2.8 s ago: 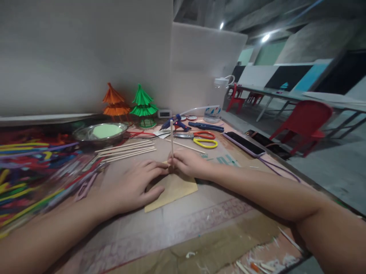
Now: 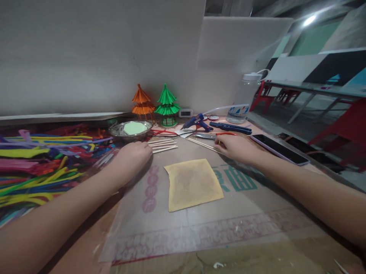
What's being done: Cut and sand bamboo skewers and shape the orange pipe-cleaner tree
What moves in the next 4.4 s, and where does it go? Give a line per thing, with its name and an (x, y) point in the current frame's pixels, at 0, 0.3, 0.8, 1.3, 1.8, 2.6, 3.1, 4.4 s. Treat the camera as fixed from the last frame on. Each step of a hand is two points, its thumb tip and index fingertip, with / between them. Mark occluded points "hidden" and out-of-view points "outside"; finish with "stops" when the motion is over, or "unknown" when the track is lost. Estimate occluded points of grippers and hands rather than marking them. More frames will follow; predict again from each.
bamboo skewer: (207, 143) (206, 144) (191, 147) (186, 146) (187, 139) (194, 146) (192, 146) (196, 146)
bamboo skewer: (204, 145) (204, 146) (182, 143) hidden hidden (160, 155) (161, 151) (161, 155)
left hand: (144, 156)/(146, 159) (146, 156)/(147, 159) (169, 152)/(170, 152) (166, 140)/(163, 158) (153, 134)/(156, 147) (154, 125)/(155, 131) (152, 127)/(152, 135) (151, 131)/(150, 136)
right hand: (215, 145)/(218, 147) (214, 149)/(217, 150) (206, 162)/(210, 164) (202, 161)/(200, 162) (204, 161)/(197, 165) (199, 162)/(198, 164) (197, 167)/(195, 166) (197, 169)/(200, 176)

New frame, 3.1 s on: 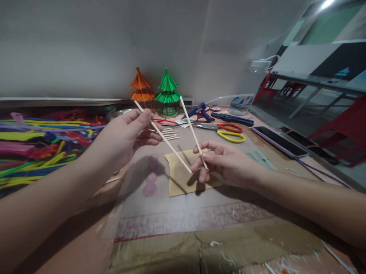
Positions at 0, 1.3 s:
right hand: (199, 154)/(196, 153) (199, 156)/(201, 164)

